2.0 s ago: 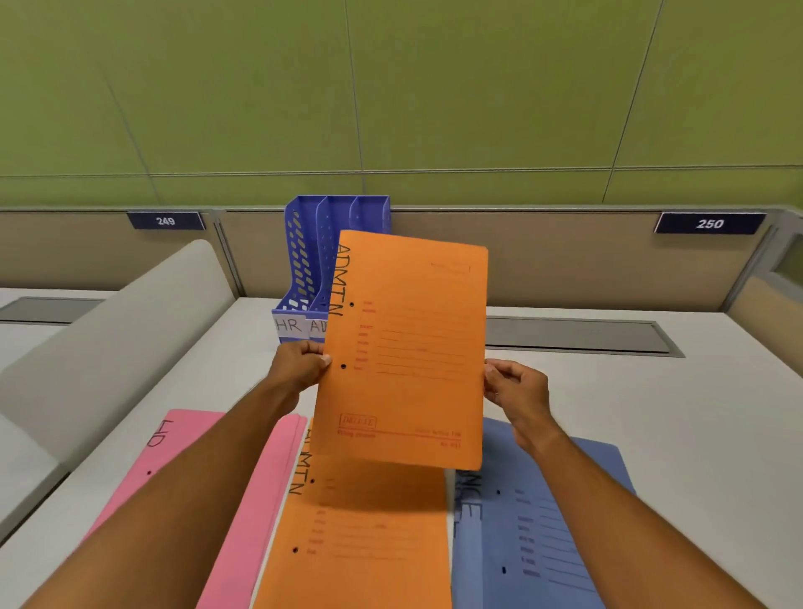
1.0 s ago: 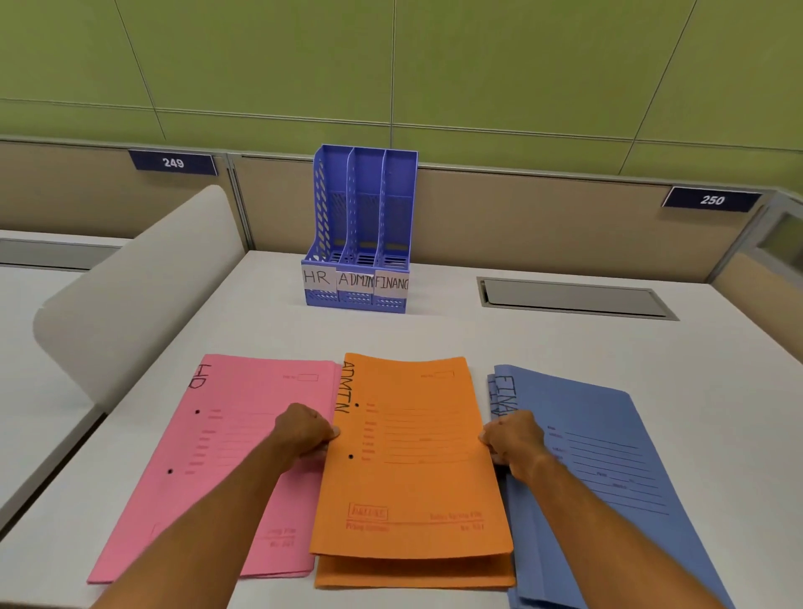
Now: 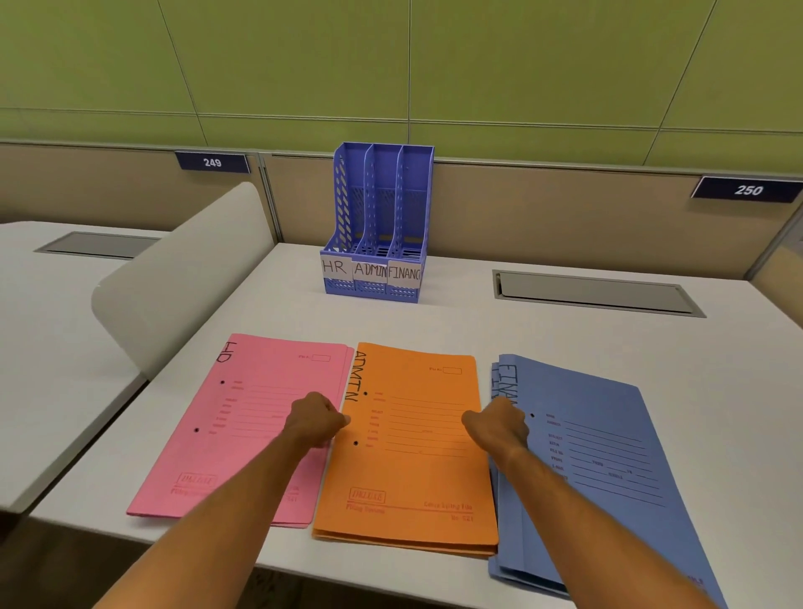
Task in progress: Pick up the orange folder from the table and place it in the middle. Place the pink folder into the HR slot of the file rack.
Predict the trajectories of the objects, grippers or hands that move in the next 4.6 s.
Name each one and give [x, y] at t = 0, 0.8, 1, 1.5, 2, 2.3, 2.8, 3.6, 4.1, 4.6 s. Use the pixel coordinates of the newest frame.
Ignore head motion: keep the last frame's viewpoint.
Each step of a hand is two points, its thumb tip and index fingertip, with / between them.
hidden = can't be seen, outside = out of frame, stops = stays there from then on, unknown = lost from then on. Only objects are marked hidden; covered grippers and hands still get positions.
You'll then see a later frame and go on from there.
pink HR folder: [257, 421] [257, 421] [257, 421] [257, 421] [257, 421] [257, 421] [248, 421] [251, 341] [264, 217] [272, 164]
left hand: [347, 418]/[336, 423] [318, 437]/[283, 384] [272, 444]/[241, 386] [219, 441]/[199, 384] [220, 414]/[198, 374] [206, 396]/[201, 386] [193, 395]/[186, 396] [192, 313]/[180, 313] [217, 217]/[210, 215] [236, 175]/[225, 171]
right hand: [474, 421]/[486, 423] [346, 430]/[388, 377] [293, 437]/[343, 382] [230, 436]/[287, 383] [236, 411]/[283, 366] [238, 409]/[284, 367] [228, 394]/[277, 356] [267, 293]/[296, 263] [312, 167]/[321, 129] [317, 93]/[316, 81]

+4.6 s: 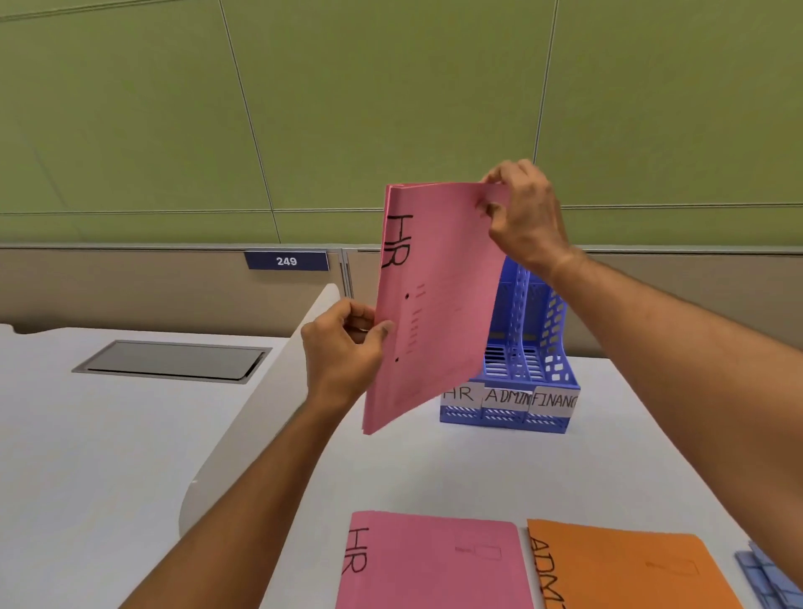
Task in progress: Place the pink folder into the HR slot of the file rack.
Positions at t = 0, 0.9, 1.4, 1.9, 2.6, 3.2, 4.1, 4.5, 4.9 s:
pink HR folder: [434, 299] [458, 251] [464, 254] [461, 290] [460, 302] stops
pink HR folder: [434, 565] [434, 565] [434, 565] [434, 565] [434, 565] [434, 565] [434, 565] [434, 565] outside
left hand: [391, 321]/[377, 317] [451, 293]/[439, 291] [461, 299]/[449, 295] [459, 327]/[444, 320] [457, 336]/[424, 294] [443, 373]/[402, 312] [389, 584]/[339, 503] outside/[334, 605] outside
right hand: [492, 203]/[489, 188] [490, 168]/[484, 154] [491, 173]/[484, 156] [483, 222]/[473, 212] [473, 268]/[480, 234] [457, 358]/[482, 306] [417, 575]/[456, 496] outside/[466, 587] outside/[464, 603]

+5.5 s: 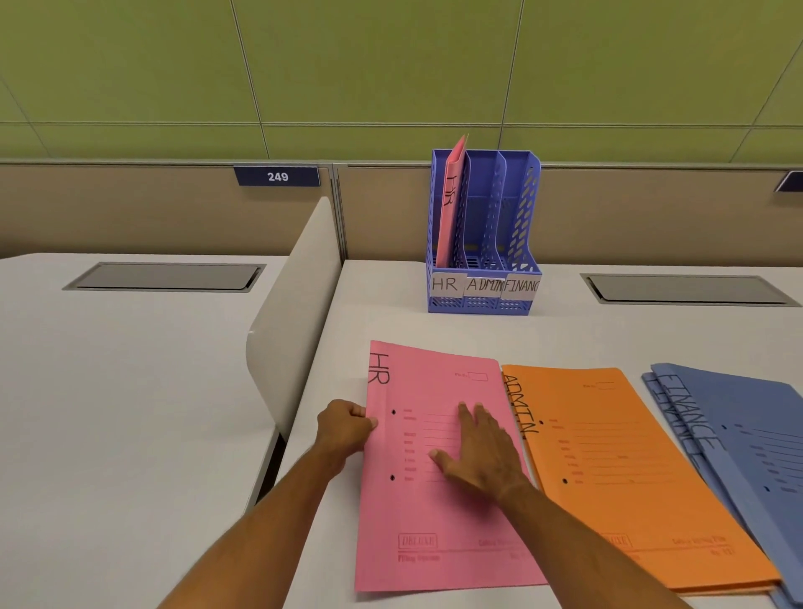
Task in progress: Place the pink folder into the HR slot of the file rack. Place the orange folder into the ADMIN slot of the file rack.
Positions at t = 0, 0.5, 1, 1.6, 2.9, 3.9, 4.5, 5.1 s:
pink HR folder: [444, 460] [429, 369] [426, 301] [440, 220] [453, 166] [449, 208] [456, 206] [456, 206]
left hand: [369, 421]/[369, 426] [361, 340]/[363, 339] [374, 276]/[374, 272] [417, 211]/[413, 204] [455, 175]/[446, 170] [449, 213]/[431, 190] [460, 211]/[429, 166] [465, 244]/[429, 190]
right hand: [431, 446]/[463, 396] [442, 357]/[469, 311] [473, 240]/[498, 193] [504, 118]/[509, 96] [485, 76]/[480, 60] [464, 163]/[457, 145] [470, 168]/[480, 133] [477, 232]/[501, 190]

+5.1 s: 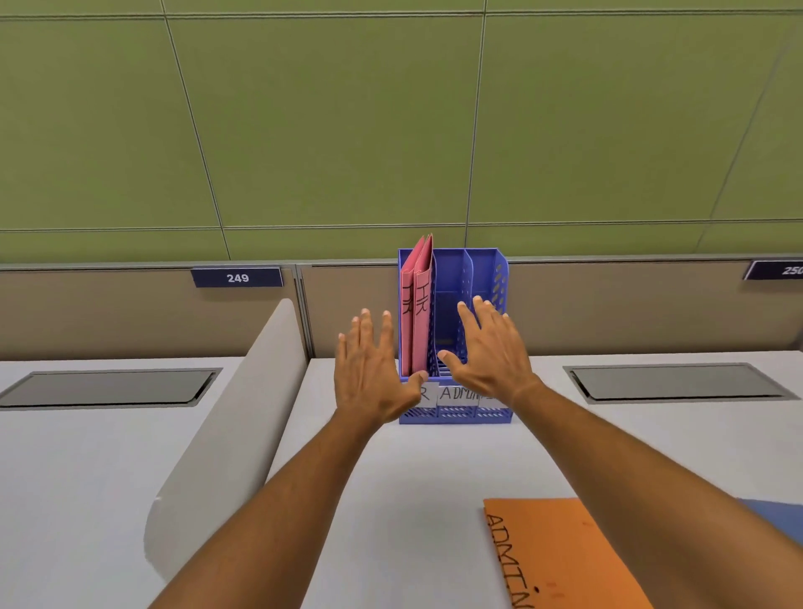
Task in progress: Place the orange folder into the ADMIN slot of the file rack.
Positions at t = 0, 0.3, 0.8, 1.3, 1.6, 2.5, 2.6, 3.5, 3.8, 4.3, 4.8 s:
orange ADMIN folder: [565, 559] [565, 559] [565, 559] [565, 559] [565, 559] [531, 572] [522, 539] [450, 319] [438, 292] [445, 277] [453, 260]
left hand: [426, 368]/[384, 308] [440, 432]/[397, 363] [494, 582]/[446, 486] outside/[484, 560] outside [542, 592]/[538, 585] [535, 566]/[530, 562] [439, 352]/[435, 354] [423, 330]/[421, 332] [436, 316]/[429, 314] [460, 304]/[450, 299]
right hand: [440, 351]/[464, 302] [456, 418]/[488, 362] [524, 569]/[563, 495] outside/[613, 555] outside/[614, 573] [618, 603]/[615, 526] [617, 570]/[615, 499] [554, 248]/[556, 210] [518, 212]/[519, 193] [502, 202]/[498, 188] [489, 180]/[481, 167]

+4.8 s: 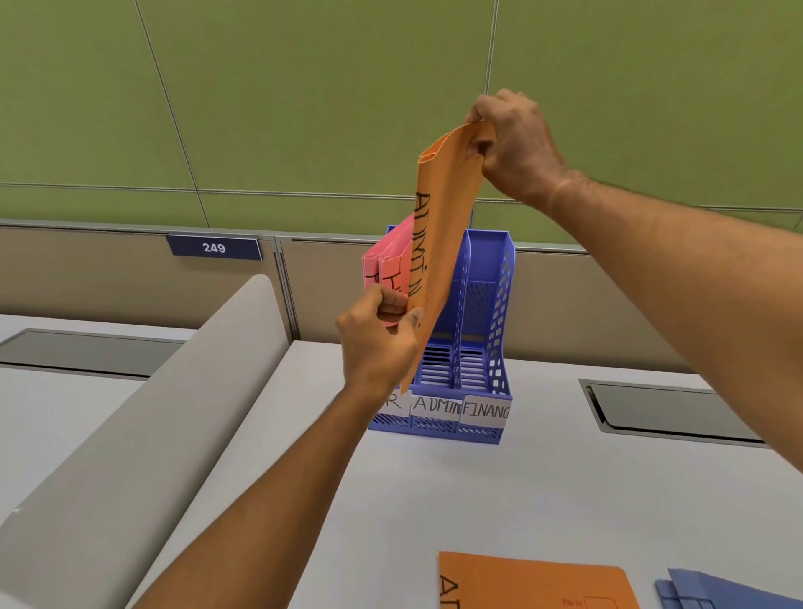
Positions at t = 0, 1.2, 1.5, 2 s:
orange ADMIN folder: [442, 245] [438, 304] stops
left hand: [421, 308]/[407, 301] [430, 331]/[408, 309] [432, 338]/[405, 297] [445, 375]/[406, 304]
right hand: [482, 140]/[473, 121] [456, 244]/[448, 235] [449, 267]/[451, 228] [462, 345]/[488, 289]

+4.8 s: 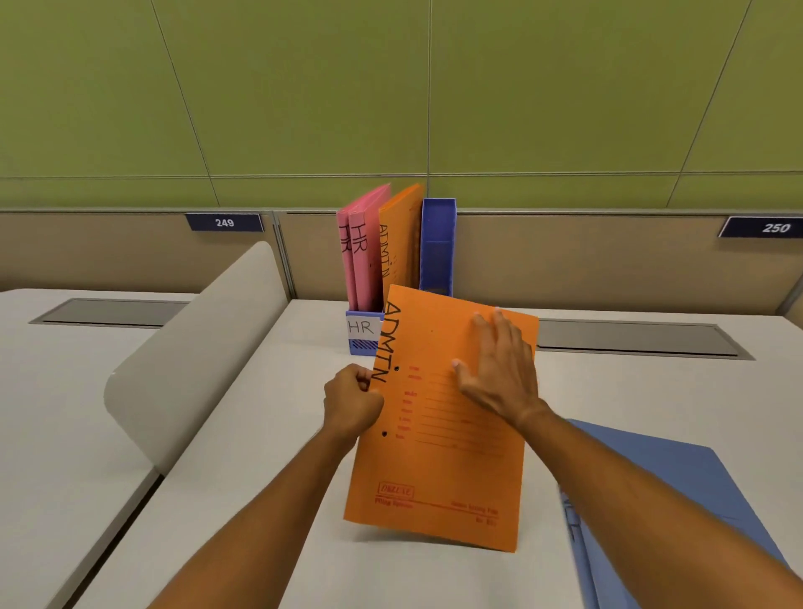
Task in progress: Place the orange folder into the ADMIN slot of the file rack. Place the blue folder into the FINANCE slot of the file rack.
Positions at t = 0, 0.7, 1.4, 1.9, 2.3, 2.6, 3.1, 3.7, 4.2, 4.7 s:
orange ADMIN folder: [445, 414] [395, 283] [381, 221] [391, 214] [392, 230] [395, 247] [399, 246] stops
left hand: [381, 389]/[378, 382] [341, 297]/[341, 288] [364, 262]/[356, 251] [374, 245]/[371, 240] [377, 257]/[373, 251] [379, 266]/[377, 261] [381, 269]/[370, 245] [407, 275]/[376, 228] [468, 323]/[435, 264] [576, 452]/[526, 382]
right hand: [454, 360]/[478, 315] [437, 213]/[434, 199] [410, 140]/[402, 135] [414, 138]/[406, 134] [410, 161]/[399, 156] [406, 191]/[398, 186] [397, 213]/[402, 196] [410, 250]/[432, 212] [482, 314]/[513, 272] [599, 449]/[618, 390]

